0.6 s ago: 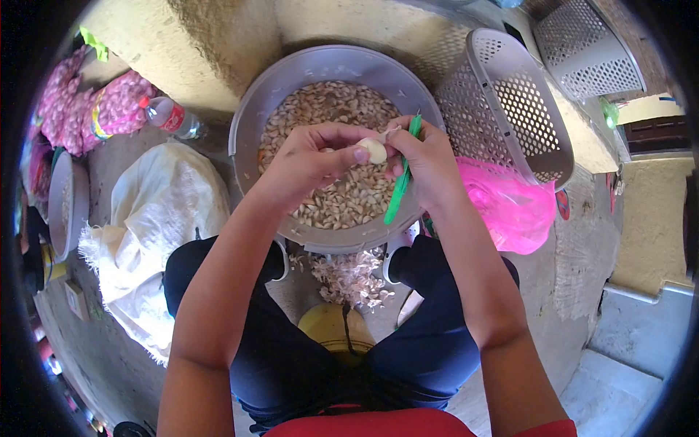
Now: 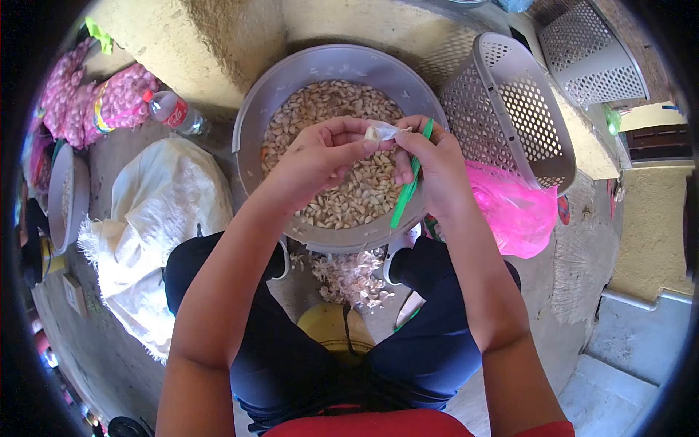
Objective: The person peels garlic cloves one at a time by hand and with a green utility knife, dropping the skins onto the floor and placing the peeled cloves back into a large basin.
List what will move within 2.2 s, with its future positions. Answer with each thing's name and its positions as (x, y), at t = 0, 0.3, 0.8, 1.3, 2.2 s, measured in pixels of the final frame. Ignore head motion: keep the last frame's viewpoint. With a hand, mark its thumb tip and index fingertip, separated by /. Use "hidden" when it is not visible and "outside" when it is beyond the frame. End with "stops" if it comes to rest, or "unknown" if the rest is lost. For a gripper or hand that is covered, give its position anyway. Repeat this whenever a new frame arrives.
garlic clove: (374, 134) (372, 139) (337, 103) (344, 111) (371, 156)
green utility knife: (412, 177) (418, 173) (402, 226) (346, 274) (399, 155)
papery garlic skin: (387, 131) (394, 130) (350, 229) hidden hidden
left hand: (373, 146)/(376, 133) (372, 146)/(377, 134) (329, 103)/(346, 97) (335, 110)/(349, 103) (363, 141)/(379, 142)
right hand: (400, 135)/(396, 133) (413, 129)/(409, 126) (372, 222)/(371, 213) (352, 284)/(359, 270) (360, 177)/(379, 156)

